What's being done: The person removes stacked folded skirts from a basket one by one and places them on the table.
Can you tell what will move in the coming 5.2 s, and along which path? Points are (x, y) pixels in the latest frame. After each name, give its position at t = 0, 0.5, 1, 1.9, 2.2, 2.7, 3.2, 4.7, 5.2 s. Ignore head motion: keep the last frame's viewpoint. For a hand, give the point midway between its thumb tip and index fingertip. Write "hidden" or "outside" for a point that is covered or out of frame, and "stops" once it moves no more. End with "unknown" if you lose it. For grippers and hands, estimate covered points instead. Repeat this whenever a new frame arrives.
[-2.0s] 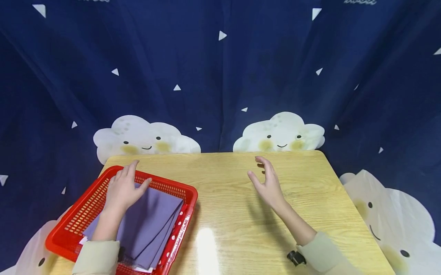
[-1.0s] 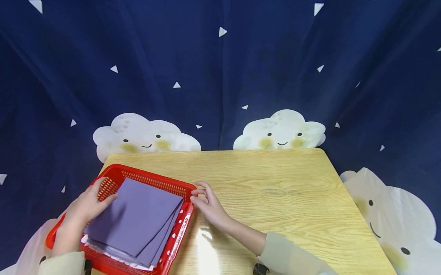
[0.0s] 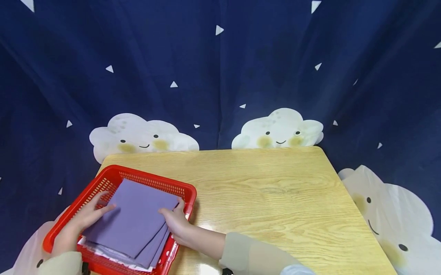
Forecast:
folded purple skirt: (133, 222) (133, 222) (133, 222) (132, 220) (132, 219) (132, 220) (132, 220) (184, 178) (211, 165)
left hand: (114, 199) (114, 200) (114, 202) (114, 202) (115, 204) (115, 203) (115, 204) (157, 167) (185, 154)
right hand: (170, 203) (171, 209) (170, 212) (161, 213) (161, 214) (164, 212) (165, 208) (213, 164) (237, 151)

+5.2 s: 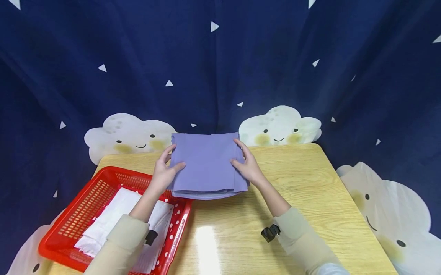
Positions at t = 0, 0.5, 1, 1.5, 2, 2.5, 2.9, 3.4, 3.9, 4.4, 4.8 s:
folded purple skirt: (208, 165) (227, 157) (235, 158) (233, 167) (234, 174) stops
left hand: (182, 154) (202, 147) (212, 149) (212, 161) (213, 168) (214, 170) (214, 169) (212, 167) (206, 160) (201, 146) (183, 145)
right hand: (235, 150) (250, 142) (256, 144) (254, 153) (255, 160) (256, 163) (256, 163) (257, 163) (255, 163) (241, 164) (229, 167)

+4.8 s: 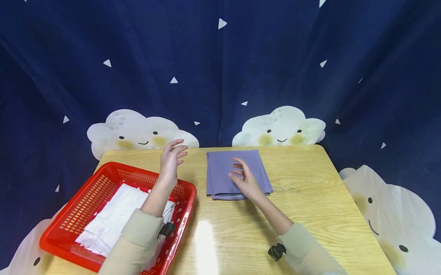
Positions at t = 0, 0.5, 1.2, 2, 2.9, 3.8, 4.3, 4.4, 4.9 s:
left hand: (186, 143) (157, 149) (132, 172) (115, 192) (119, 199) stops
right hand: (232, 166) (209, 174) (181, 187) (166, 198) (165, 206) (160, 209) (156, 209) stops

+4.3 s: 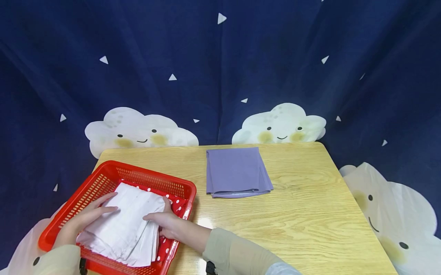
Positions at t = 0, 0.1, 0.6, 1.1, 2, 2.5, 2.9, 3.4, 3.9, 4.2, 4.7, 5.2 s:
folded white skirt: (124, 225) (124, 225) (123, 224) (122, 224) (126, 220) (131, 213) (145, 204) (170, 191) (196, 181) (210, 177) (235, 172) (257, 169)
left hand: (118, 200) (118, 201) (120, 200) (118, 200) (117, 202) (117, 192) (128, 183) (150, 172) (175, 163) (189, 160) (212, 156) (235, 154)
right hand: (155, 208) (155, 207) (155, 206) (154, 206) (157, 200) (162, 192) (176, 182) (199, 171) (222, 163) (235, 158) (255, 154) (276, 152)

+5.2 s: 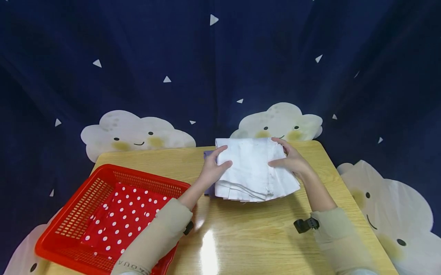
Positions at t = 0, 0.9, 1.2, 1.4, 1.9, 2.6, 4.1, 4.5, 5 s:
folded white skirt: (253, 169) (281, 168) (286, 168) (288, 169) (293, 172) (295, 169) (298, 173) stops
left hand: (231, 154) (261, 155) (266, 158) (268, 161) (274, 167) (279, 174) (277, 174) (270, 165) (253, 148)
right hand: (273, 151) (299, 151) (303, 152) (306, 154) (311, 158) (316, 157) (332, 166) (323, 159) (300, 153)

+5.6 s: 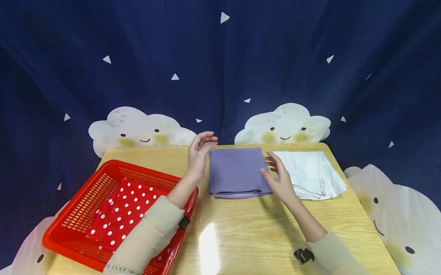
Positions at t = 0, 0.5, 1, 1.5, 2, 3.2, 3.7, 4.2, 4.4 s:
left hand: (216, 139) (181, 142) (154, 156) (130, 169) (118, 184) (119, 197) (120, 198) stops
right hand: (266, 161) (231, 171) (204, 182) (187, 188) (175, 197) (170, 202) (170, 208) stops

